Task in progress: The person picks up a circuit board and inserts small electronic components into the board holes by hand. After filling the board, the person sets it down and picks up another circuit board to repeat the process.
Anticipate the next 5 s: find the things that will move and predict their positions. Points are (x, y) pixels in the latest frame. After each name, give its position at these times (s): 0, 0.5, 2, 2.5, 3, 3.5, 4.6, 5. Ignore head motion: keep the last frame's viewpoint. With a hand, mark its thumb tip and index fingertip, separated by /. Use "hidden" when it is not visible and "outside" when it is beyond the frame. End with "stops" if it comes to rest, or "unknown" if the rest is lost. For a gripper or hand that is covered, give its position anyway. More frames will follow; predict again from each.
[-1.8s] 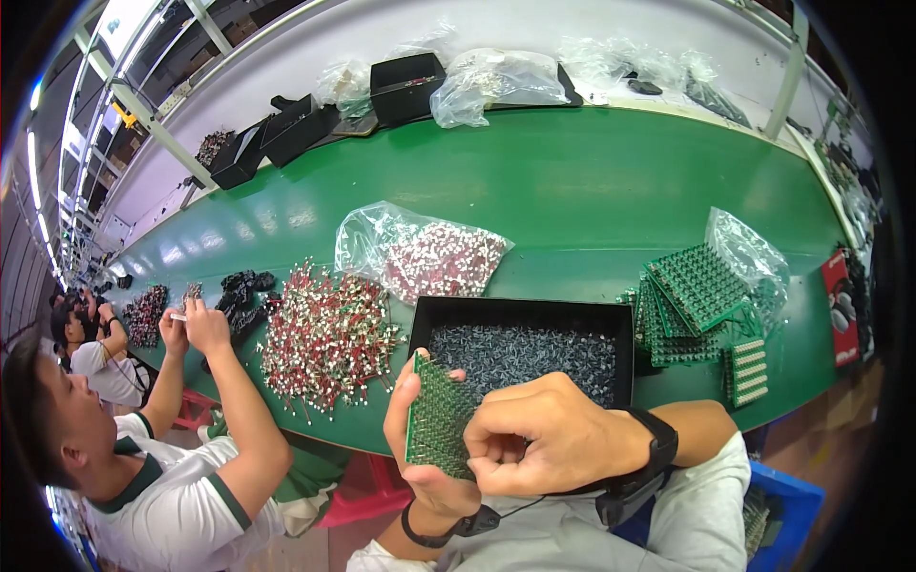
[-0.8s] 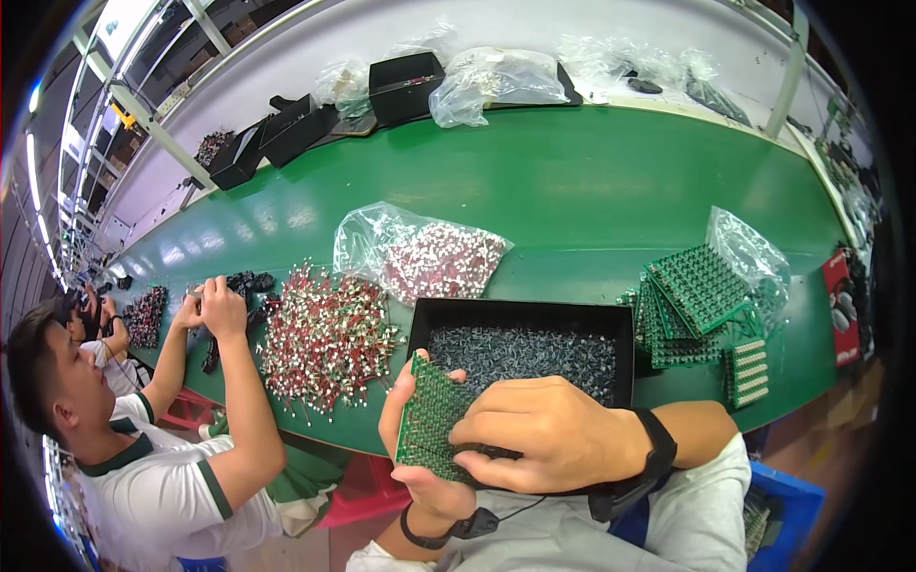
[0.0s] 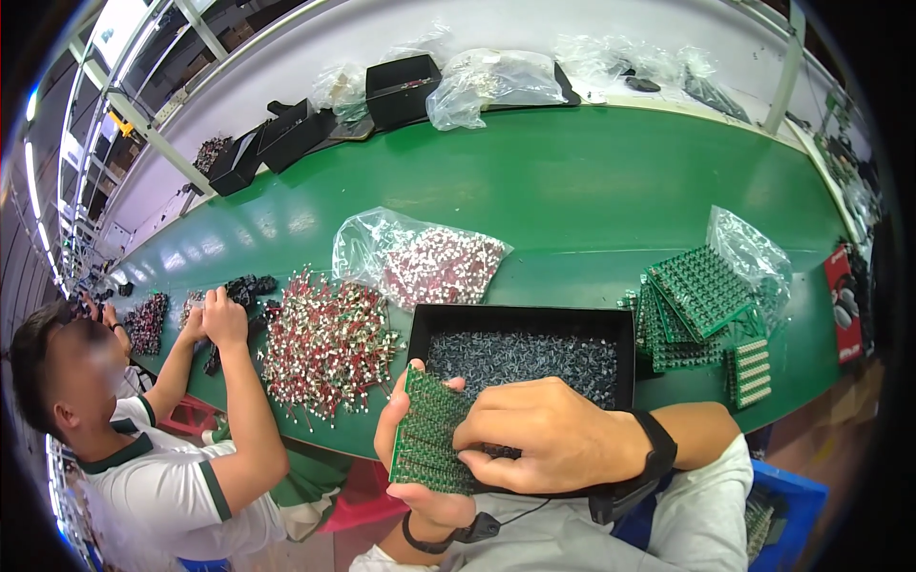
left hand: (383, 502)/(394, 387) (396, 509)/(402, 399) (388, 521)/(400, 404) (388, 520)/(399, 406) (379, 520)/(393, 406) (360, 508)/(371, 399) (386, 528)/(392, 415) (384, 529)/(384, 414)
right hand: (472, 457)/(471, 444) (475, 449)/(470, 438) (480, 429)/(486, 417) (476, 418)/(472, 394) (481, 412)/(477, 391) (485, 411)/(483, 388) (485, 418)/(487, 400) (483, 422)/(487, 404)

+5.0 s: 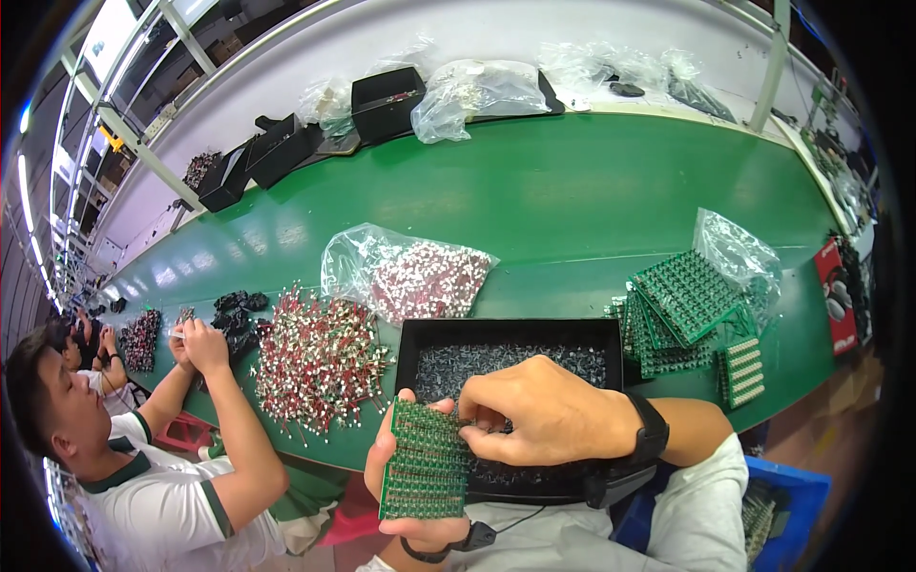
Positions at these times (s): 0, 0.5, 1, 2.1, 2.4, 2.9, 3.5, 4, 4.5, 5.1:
green circuit board: (425, 462) (425, 463) (427, 459) (440, 448) (436, 444) (437, 447) (425, 454) (429, 455) (413, 449) (411, 454)
left hand: (379, 541)/(375, 430) (390, 538)/(391, 431) (393, 524)/(405, 418) (411, 496)/(430, 388) (414, 497)/(433, 389) (411, 494)/(423, 388) (397, 502)/(407, 400) (406, 513)/(417, 404) (346, 498)/(375, 402) (353, 511)/(371, 410)
right hand: (474, 434)/(477, 417) (479, 434)/(474, 415) (486, 426)/(496, 413) (493, 417)/(495, 399) (491, 413)/(499, 400) (492, 429)/(488, 406) (490, 433)/(484, 415) (487, 437)/(488, 422) (482, 436)/(479, 422) (475, 449)/(468, 440)

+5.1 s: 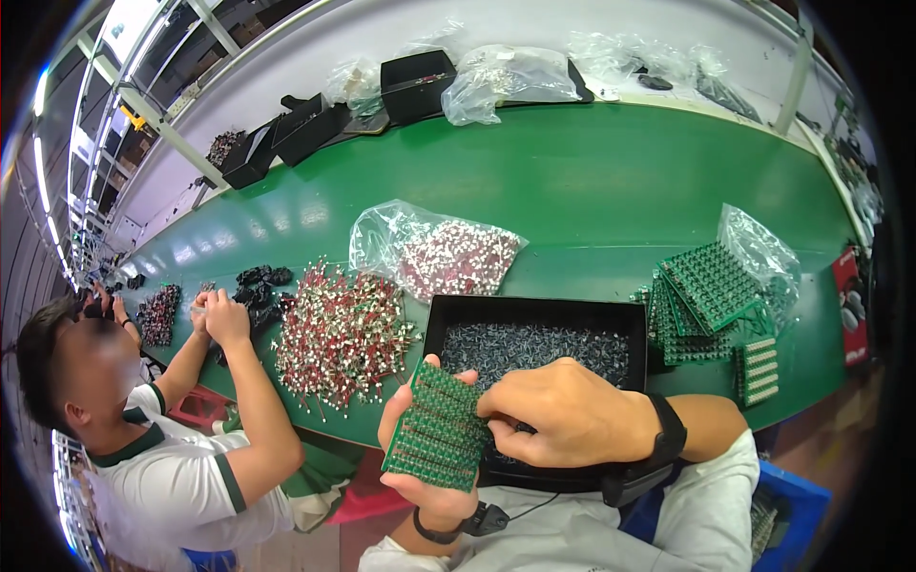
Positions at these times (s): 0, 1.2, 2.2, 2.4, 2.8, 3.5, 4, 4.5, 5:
left hand: (373, 484)/(398, 381) (395, 484)/(407, 377) (389, 496)/(396, 386) (401, 512)/(400, 398) (390, 507)/(392, 400) (387, 506)/(390, 398) (389, 505)/(392, 396) (390, 508)/(393, 398) (404, 522)/(383, 418)
right hand: (498, 425)/(493, 416) (502, 411)/(501, 400) (488, 443)/(485, 427) (488, 448)/(488, 432) (493, 437)/(497, 420) (499, 438)/(502, 425) (500, 440)/(507, 428) (491, 466)/(483, 452) (495, 464)/(497, 451)

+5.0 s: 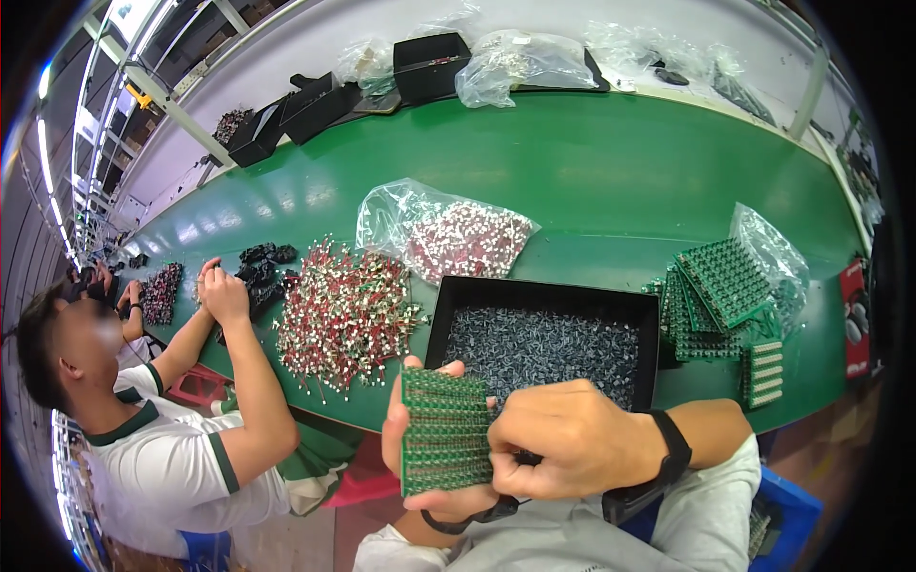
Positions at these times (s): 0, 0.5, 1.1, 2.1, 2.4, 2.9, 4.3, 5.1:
green circuit board: (447, 432) (447, 428) (444, 429) (452, 426) (442, 422) (443, 425) (446, 428) (419, 423)
left hand: (405, 512)/(388, 402) (403, 511)/(389, 395) (389, 500)/(386, 392) (408, 500)/(398, 391) (396, 497)/(392, 388) (393, 501)/(386, 392) (399, 507)/(392, 398) (328, 450)/(381, 366)
right hand: (502, 454)/(505, 441) (500, 460)/(494, 443) (516, 443)/(514, 432) (497, 482)/(493, 467) (515, 430)/(513, 420) (499, 479)/(490, 467) (507, 474)/(518, 463) (549, 402)/(473, 359)

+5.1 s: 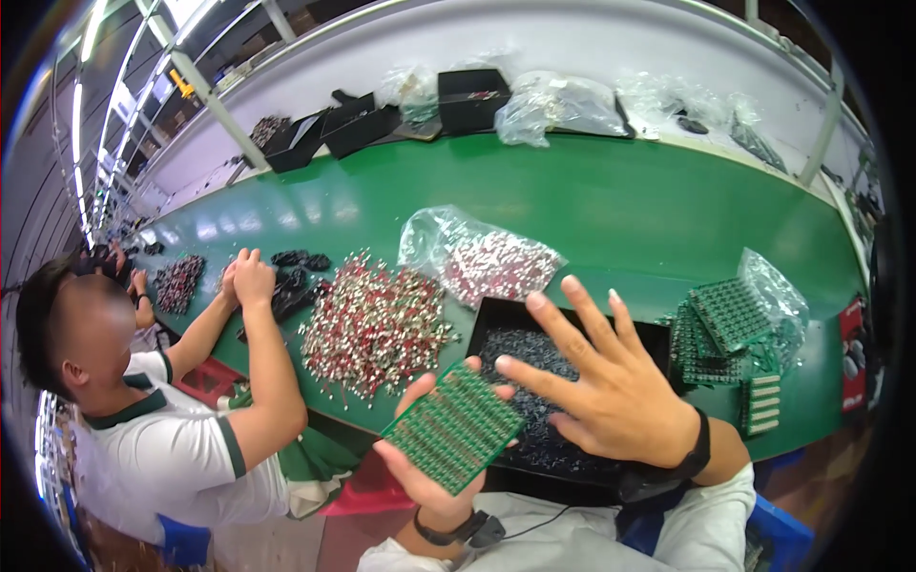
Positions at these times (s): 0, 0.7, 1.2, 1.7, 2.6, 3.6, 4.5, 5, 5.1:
green circuit board: (452, 426) (410, 462) (402, 480) (404, 453) (477, 416) (487, 416) (546, 442) (494, 446) (496, 444)
left hand: (361, 448)/(422, 372) (328, 472)/(384, 407) (318, 483)/(390, 429) (328, 443)/(394, 397) (464, 431)/(509, 371) (426, 405)/(498, 349) (534, 499)/(484, 365) (462, 423)/(524, 381) (452, 408)/(524, 378)
right hand: (567, 416)/(507, 370) (536, 430)/(465, 421) (515, 456)/(458, 440) (516, 559)/(488, 499) (614, 515)/(638, 448) (551, 474)/(559, 446) (576, 475)/(569, 422) (572, 439)/(569, 422) (561, 427)/(554, 408)

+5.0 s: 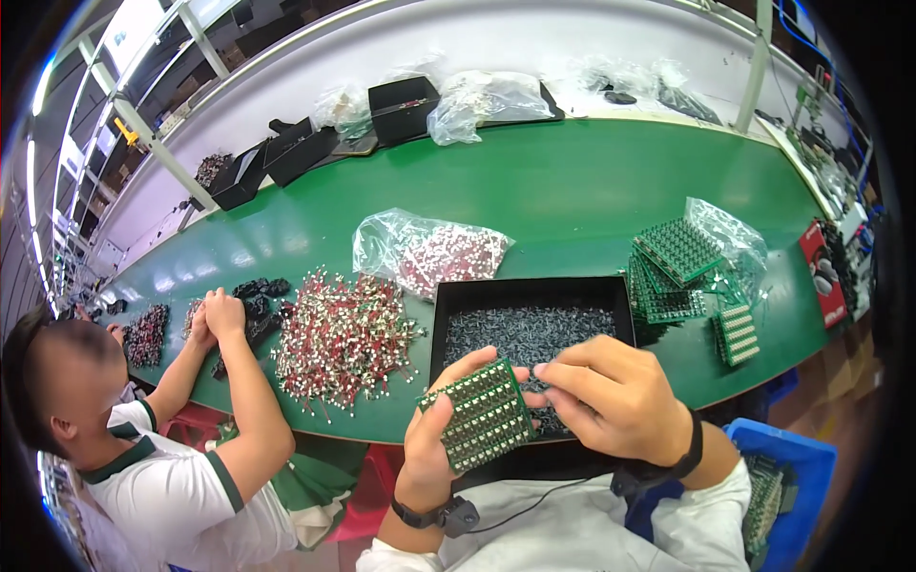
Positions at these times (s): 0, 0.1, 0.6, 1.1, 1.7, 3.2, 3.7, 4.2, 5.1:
green circuit board: (479, 415) (481, 413) (481, 414) (487, 407) (490, 414) (492, 415) (490, 417) (502, 422) (497, 420)
left hand: (442, 394)/(496, 349) (431, 383)/(496, 347) (421, 369)/(508, 350) (425, 359)/(510, 351) (432, 368)/(508, 356) (426, 370)/(502, 350) (437, 378)/(511, 358) (447, 385)/(512, 359) (439, 376)/(510, 347)
right hand: (554, 392)/(546, 374) (540, 383)/(528, 363) (524, 384)/(521, 369) (524, 373)/(526, 362) (519, 380)/(526, 369) (514, 387)/(512, 366) (517, 383)/(522, 373) (506, 390)/(499, 378) (504, 411)/(500, 393)

